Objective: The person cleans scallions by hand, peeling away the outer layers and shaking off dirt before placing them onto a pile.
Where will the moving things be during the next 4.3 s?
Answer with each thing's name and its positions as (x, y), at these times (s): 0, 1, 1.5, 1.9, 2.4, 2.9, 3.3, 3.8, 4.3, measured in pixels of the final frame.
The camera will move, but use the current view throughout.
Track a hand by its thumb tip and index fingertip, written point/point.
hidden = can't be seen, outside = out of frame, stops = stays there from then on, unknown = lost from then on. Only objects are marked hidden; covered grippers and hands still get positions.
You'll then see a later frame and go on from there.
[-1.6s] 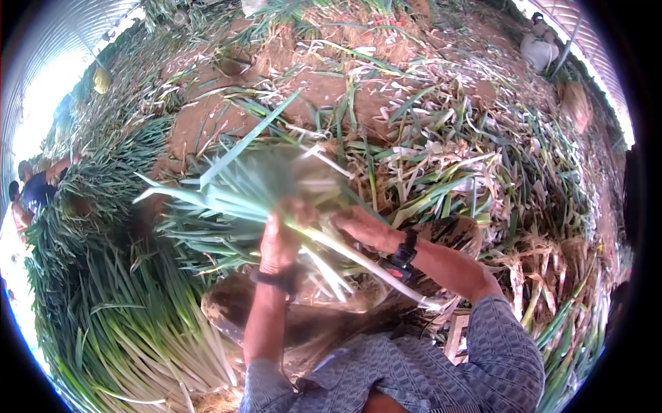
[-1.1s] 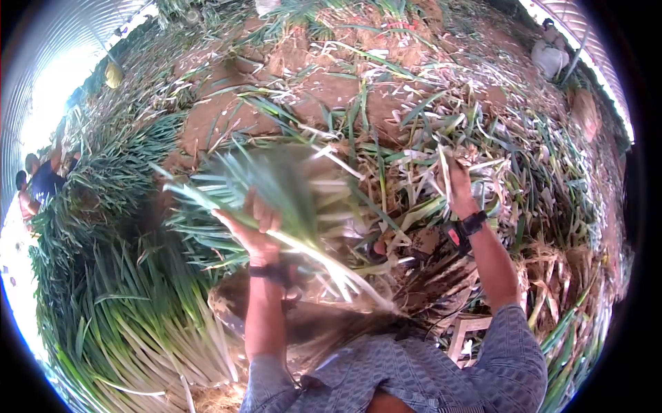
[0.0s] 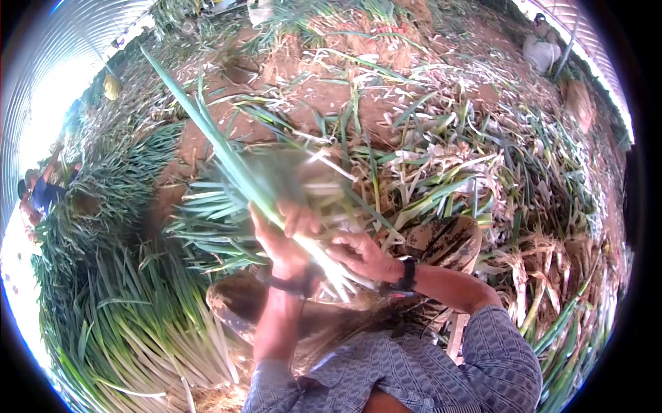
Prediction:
bunch of scallions: (279, 219) (287, 227) (297, 220) (283, 226) (264, 209) (234, 227) (329, 242) (290, 205) (259, 209)
left hand: (249, 205)/(283, 211) (280, 211)/(312, 210) (278, 205)/(289, 202) (267, 205)/(279, 206) (246, 179)/(258, 186) (223, 204)/(230, 211) (332, 256)/(333, 259) (304, 220)/(303, 222) (264, 205)/(268, 213)
right hand: (329, 253)/(328, 250) (330, 262)/(327, 264) (335, 229)/(329, 226) (452, 137)/(435, 139) (329, 283)/(319, 276) (393, 208)/(392, 201) (376, 204)/(378, 202) (347, 199)/(350, 195) (328, 226)/(320, 222)

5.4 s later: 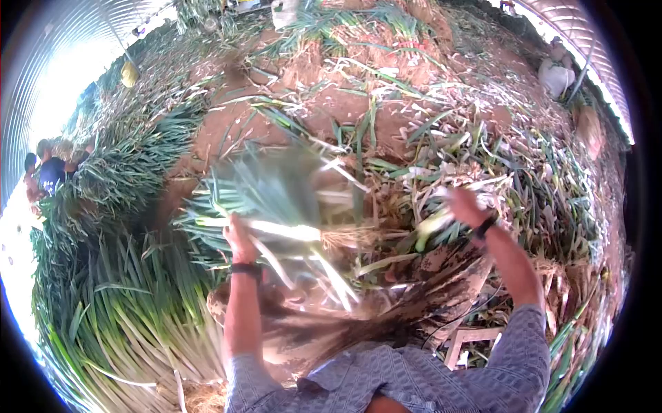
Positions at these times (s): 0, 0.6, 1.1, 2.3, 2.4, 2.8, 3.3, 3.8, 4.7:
bunch of scallions: (243, 229) (259, 220) (261, 218) (265, 222) (266, 224) (266, 230) (234, 231) (284, 244) (301, 240)
cleaned scallions: (310, 246) (310, 246) (310, 246) (310, 246) (310, 246) (310, 246) (310, 246) (321, 255) (309, 237)
left hand: (233, 214)/(241, 223) (251, 203)/(255, 207) (253, 201)/(262, 202) (266, 210)/(265, 211) (267, 211)/(266, 214) (262, 215)/(265, 217) (233, 216)/(234, 217) (299, 254)/(299, 259) (307, 272)/(310, 246)
right hand: (444, 203)/(442, 202) (350, 316)/(358, 313) (302, 251)/(297, 263) (313, 233)/(313, 236) (317, 228)/(319, 234) (315, 218)/(324, 234) (348, 272)/(350, 269) (324, 274)/(326, 264) (303, 241)/(301, 243)

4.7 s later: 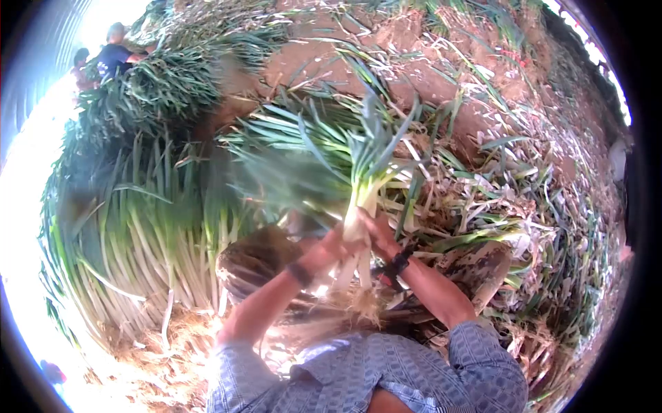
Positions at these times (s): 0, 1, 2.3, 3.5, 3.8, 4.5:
bunch of scallions: (360, 206) (242, 177) (195, 224) (200, 215) stops
cleaned scallions: (367, 206) (200, 190) hidden hidden hidden hidden
bunch of scallions: hidden hidden (313, 205) (312, 200) (375, 176) (374, 110)
left hand: (357, 246)/(368, 217) (229, 258)/(218, 228) (216, 247)/(197, 227) (210, 245)/(199, 228) (217, 248)/(201, 230) (368, 120)/(366, 112)
right hand: (360, 208)/(356, 208) (237, 163)/(234, 145) (368, 240)/(371, 237) (355, 222)/(359, 202) (438, 189)/(435, 174) (407, 181)/(419, 141)

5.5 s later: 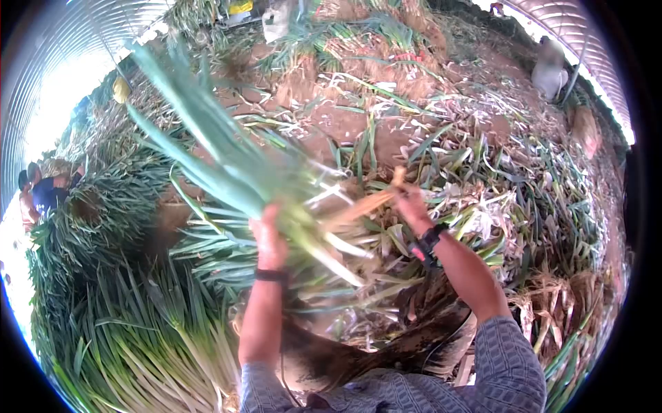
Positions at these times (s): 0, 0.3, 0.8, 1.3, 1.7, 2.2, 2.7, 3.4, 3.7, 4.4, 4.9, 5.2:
bunch of scallions: (279, 212) (238, 220) (255, 217) (264, 211) (265, 215) (265, 229) (256, 221) (255, 216) (266, 224) (116, 233) (191, 348) (188, 345)
left hand: (277, 203)/(268, 190) (226, 207)/(226, 196) (237, 209)/(252, 193) (269, 200)/(269, 200) (256, 203)/(257, 204) (251, 204)/(259, 211) (241, 208)/(241, 209) (243, 208)/(245, 207) (257, 213)/(263, 210) (112, 238)/(119, 227) (199, 347)/(183, 352) (195, 348)/(181, 355)
right hand: (391, 189)/(388, 190) (445, 188)/(461, 184) (310, 288)/(304, 264) (343, 308)/(338, 294) (445, 333)/(435, 322) (362, 281)/(377, 281) (394, 269)/(400, 227) (424, 280)/(423, 256) (338, 274)/(341, 265) (362, 288)/(364, 283) (370, 299)/(369, 297) (346, 267)/(353, 264)

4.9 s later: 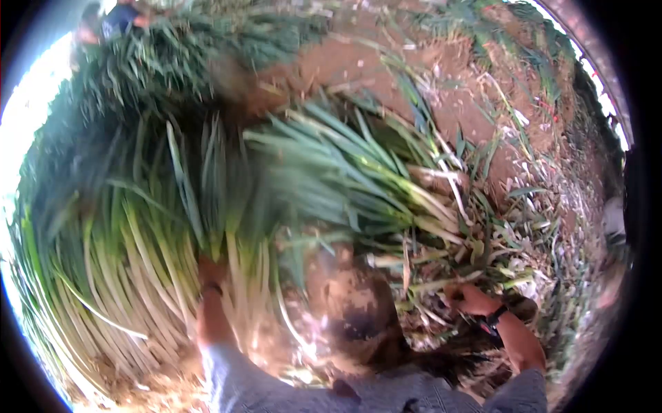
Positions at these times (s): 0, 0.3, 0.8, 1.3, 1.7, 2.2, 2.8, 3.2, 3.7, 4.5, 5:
bunch of scallions: (212, 253) (210, 247) (227, 243) stops
bunch of scallions: (398, 186) (398, 186) (407, 187) (415, 201) (409, 205) (455, 193) (478, 173) (465, 183) (459, 193) (421, 177) (376, 162)
left hand: (224, 257)/(199, 252) (218, 255)/(194, 255) (227, 264)/(202, 252) (350, 206)/(351, 209) (466, 236)/(463, 239) (458, 242)/(452, 240) (465, 178)/(479, 169) (479, 175)/(470, 167) (479, 185)/(462, 171) (401, 144)/(407, 140) (369, 149)/(378, 145)
right hand: (451, 301)/(451, 299) (444, 259)/(449, 259) (440, 214)/(441, 201) (443, 235)/(442, 229) (427, 241)/(432, 231) (488, 237)/(483, 218) (512, 251)/(519, 240) (502, 252)/(507, 234) (519, 252)/(521, 238) (510, 298)/(490, 285) (525, 302)/(532, 266)

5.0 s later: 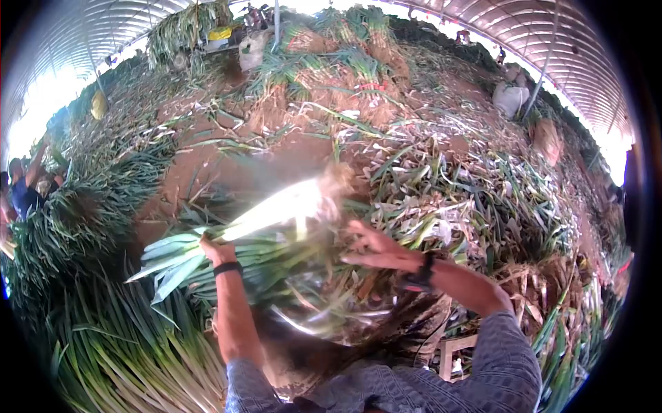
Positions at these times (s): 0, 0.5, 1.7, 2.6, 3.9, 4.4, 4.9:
bunch of scallions: (222, 237) (215, 242) (224, 233) (221, 233) (222, 239) (250, 245) (290, 290)
left hand: (202, 234)/(207, 227) (199, 231)/(204, 227) (213, 216)/(217, 214) (205, 219)/(213, 213) (208, 224)/(213, 222) (250, 242)/(265, 237) (293, 288)/(305, 286)
right hand: (344, 257)/(344, 227) (405, 256)/(398, 244) (353, 324)/(352, 324) (394, 214)/(383, 208) (403, 300)/(397, 264) (315, 287)/(309, 281) (318, 327)/(314, 319)

